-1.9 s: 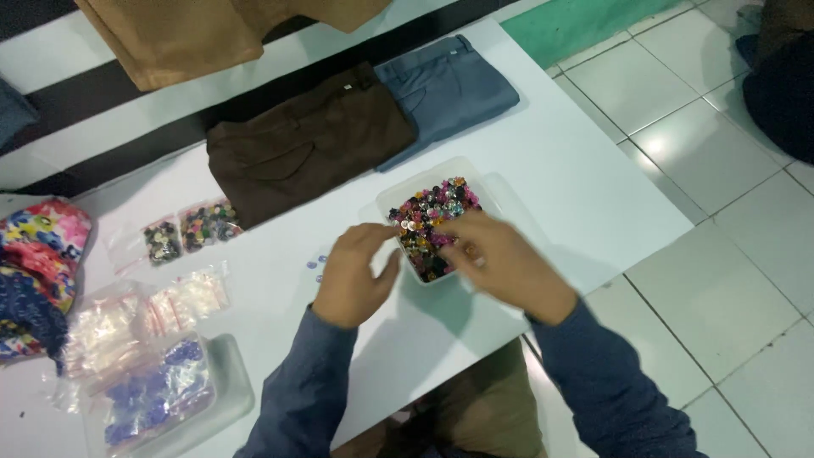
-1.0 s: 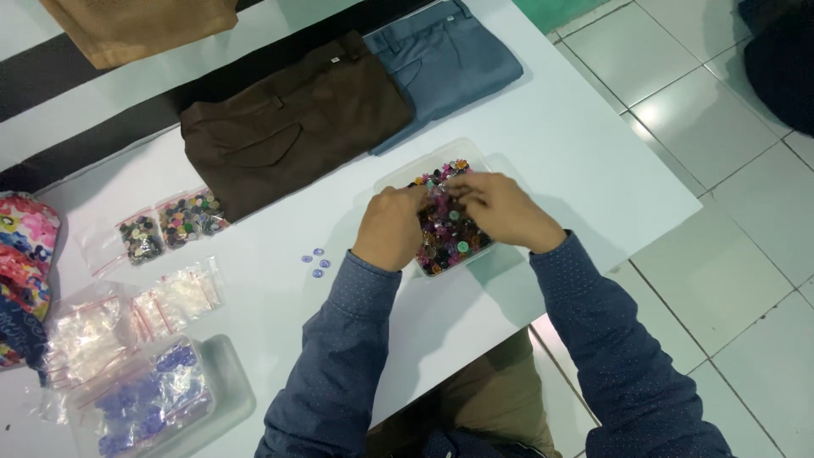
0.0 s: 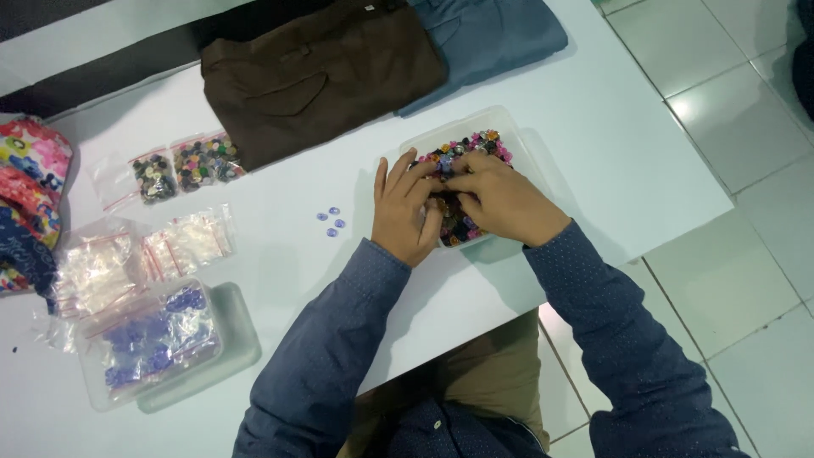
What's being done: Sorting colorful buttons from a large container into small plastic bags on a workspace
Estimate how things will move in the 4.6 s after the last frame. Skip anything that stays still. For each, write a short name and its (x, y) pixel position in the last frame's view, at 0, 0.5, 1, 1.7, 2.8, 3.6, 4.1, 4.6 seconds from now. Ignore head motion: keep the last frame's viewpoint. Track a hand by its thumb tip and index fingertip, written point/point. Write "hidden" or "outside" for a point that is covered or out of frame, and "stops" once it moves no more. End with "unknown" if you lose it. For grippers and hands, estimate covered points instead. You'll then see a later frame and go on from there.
left hand: (433, 201)/(442, 190) (420, 202)/(429, 164) (424, 202)/(435, 177) (450, 220)/(440, 201) (434, 195)/(443, 182) (445, 176)/(462, 155) (438, 176)/(443, 166) (452, 178)/(451, 180)
right hand: (457, 195)/(447, 190) (462, 203)/(452, 197) (494, 186)/(497, 183) (470, 217)/(477, 228) (501, 191)/(489, 171) (494, 192)/(475, 165) (491, 191)/(484, 159) (493, 187)/(483, 173)

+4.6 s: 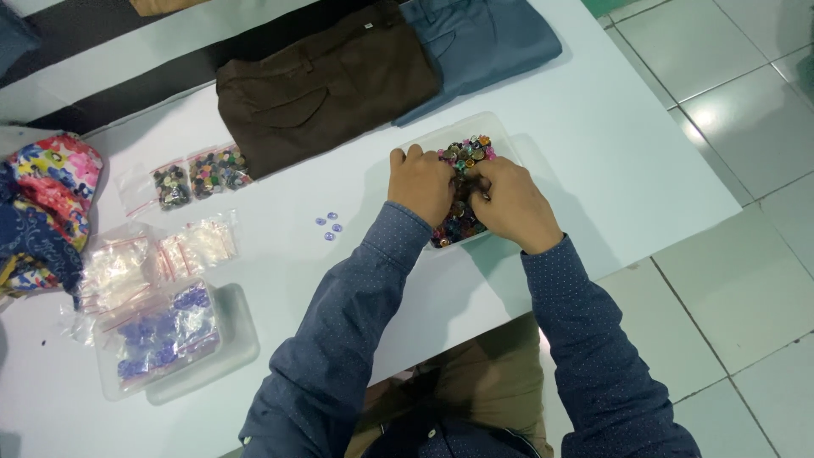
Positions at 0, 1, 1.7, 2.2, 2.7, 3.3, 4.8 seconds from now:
left hand: (443, 183)/(442, 185) (418, 184)/(422, 181) (425, 190)/(425, 184) (424, 182)/(427, 185) (426, 184)/(430, 184) (432, 203)/(433, 208) (427, 200)/(432, 198)
right hand: (478, 191)/(471, 178) (463, 188)/(452, 171) (476, 161)/(472, 152) (500, 174)/(481, 167) (479, 168)/(469, 162) (472, 198)/(458, 193) (467, 203)/(453, 183)

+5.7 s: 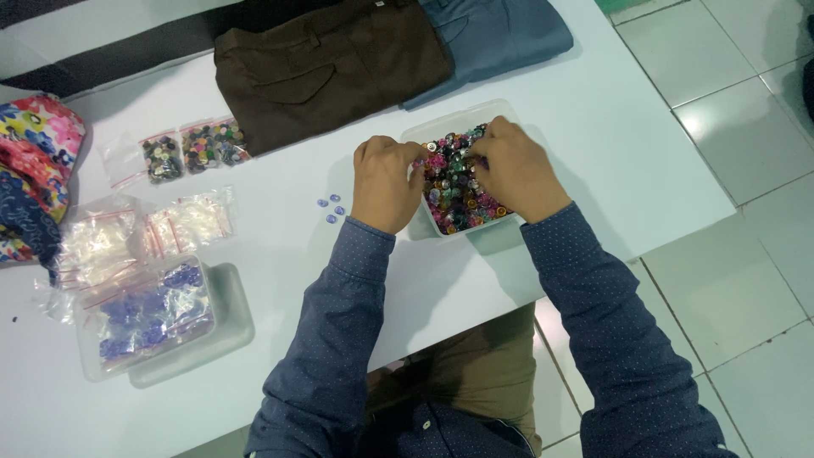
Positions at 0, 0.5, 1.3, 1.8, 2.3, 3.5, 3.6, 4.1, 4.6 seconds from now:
purple button: hidden hidden (428, 185) (327, 236) (329, 236) hidden hidden (334, 226) (334, 226)
purple button: hidden hidden (440, 183) (339, 231) (336, 234) hidden hidden (344, 225) (344, 225)
left hand: (416, 171)/(422, 162) (424, 170)/(434, 158) (427, 201)/(430, 188) (331, 247)/(326, 237) (331, 243)/(327, 235) (379, 241)/(390, 234) (392, 227)/(405, 218) (489, 213)/(495, 179) (428, 168)/(440, 149)
right hand: (480, 168)/(474, 157) (449, 196)/(441, 180) (440, 192)/(438, 180) (339, 236)/(340, 230) (338, 240)/(334, 239) (396, 296)/(397, 292) (404, 307)/(411, 307) (514, 218)/(513, 203) (492, 181)/(485, 156)

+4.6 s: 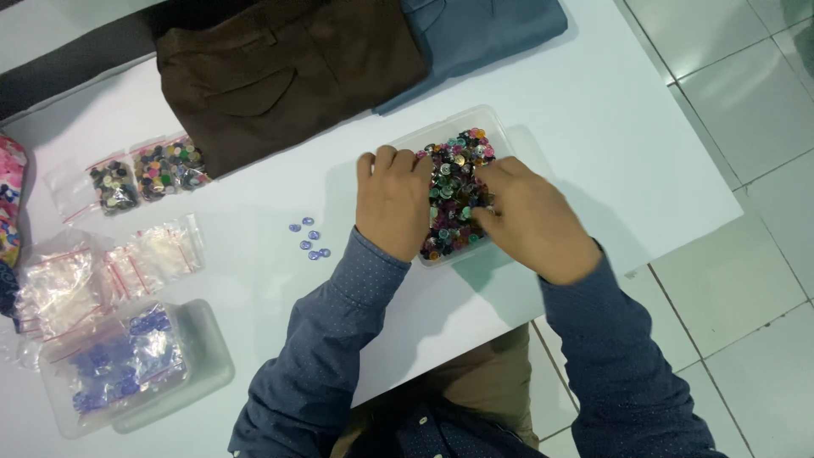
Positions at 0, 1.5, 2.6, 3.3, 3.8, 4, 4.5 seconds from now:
purple button: hidden hidden hidden hidden (411, 187) (346, 243) (311, 279)
purple button: hidden hidden hidden hidden (425, 183) (385, 239) (317, 281)
left hand: (413, 186)/(426, 165) (436, 187)/(442, 178) (442, 172)/(444, 157) (432, 173)/(444, 160) (409, 188)/(413, 175) (348, 249)/(348, 235) (311, 289)/(310, 282)
right hand: (484, 206)/(476, 176) (493, 173)/(490, 180) (477, 181)/(465, 152) (470, 176)/(457, 155) (430, 190)/(425, 178) (383, 249)/(378, 228) (317, 287)/(315, 277)

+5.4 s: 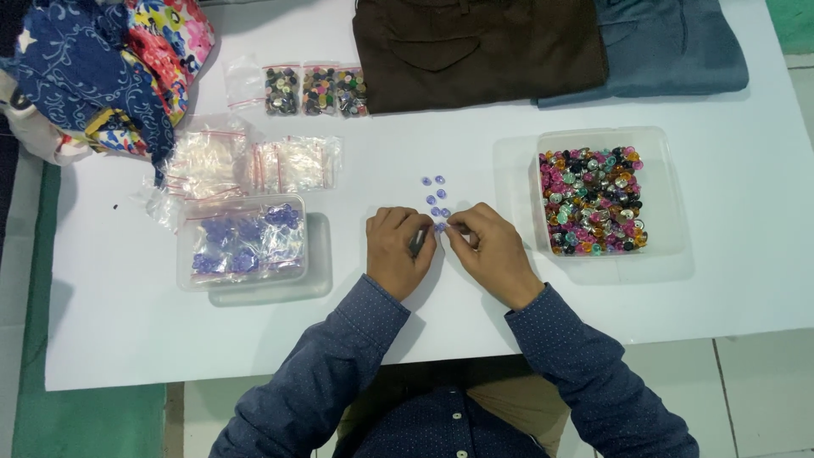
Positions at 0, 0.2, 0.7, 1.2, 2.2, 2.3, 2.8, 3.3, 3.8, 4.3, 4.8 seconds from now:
small clear zip bag: hidden hidden hidden hidden (287, 170) (287, 166) (367, 142) (442, 158) (434, 135) (444, 133) (437, 118)
left hand: (430, 232)/(431, 228) (423, 223)/(428, 217) (420, 209)/(422, 195) (402, 187)/(404, 169) (349, 171)/(310, 163) (346, 168)/(303, 163) (363, 159)/(339, 120) (444, 158)/(442, 151) (424, 149)/(428, 147) (445, 161)/(444, 157) (438, 153)/(435, 152)
right hand: (450, 231)/(448, 223) (455, 221)/(451, 210) (450, 216)/(442, 195) (427, 202)/(422, 188) (292, 171)/(294, 167) (291, 159)/(292, 159) (391, 134)/(387, 138) (432, 164)/(437, 154) (444, 152)/(443, 150) (455, 142)/(449, 138) (449, 139)/(445, 144)

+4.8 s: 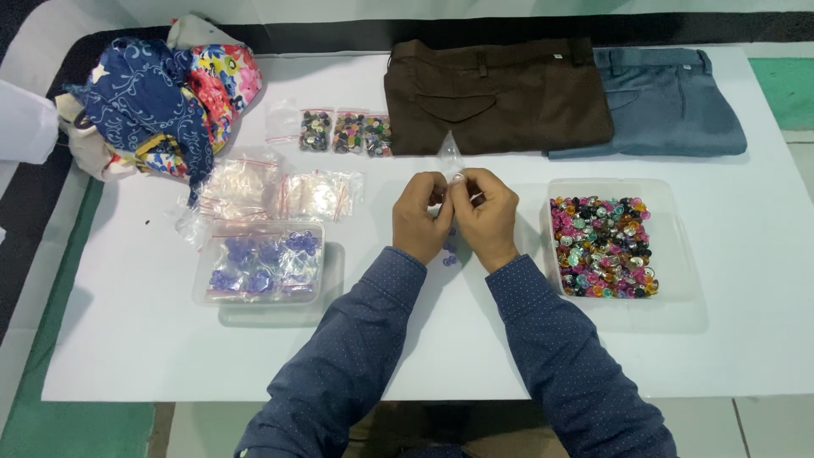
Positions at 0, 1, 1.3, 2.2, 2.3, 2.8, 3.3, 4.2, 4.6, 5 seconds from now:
small clear zip bag: (449, 158) (435, 154) (447, 179) (441, 172) (442, 186) (434, 186) (423, 177) (416, 174) (420, 176) (418, 167)
pair of purple buttons: (442, 220) (442, 220) (442, 220) (442, 220) (442, 220) (442, 220) (443, 215) (445, 207) (454, 173) (464, 181)
left hand: (448, 190)/(446, 188) (443, 177)/(443, 174) (434, 176)/(438, 171) (440, 193)/(453, 169) (451, 205)/(457, 165) (451, 195)/(443, 166) (442, 187)/(429, 155) (439, 187)/(420, 154) (442, 188)/(426, 154) (438, 179)/(414, 149)
right hand: (459, 176)/(455, 181) (454, 175)/(451, 172) (446, 185)/(440, 187) (456, 183)/(451, 178) (456, 183)/(452, 178) (464, 174)/(459, 175) (448, 217)/(443, 209) (450, 212)/(441, 203) (451, 177)/(450, 167) (460, 183)/(464, 177)

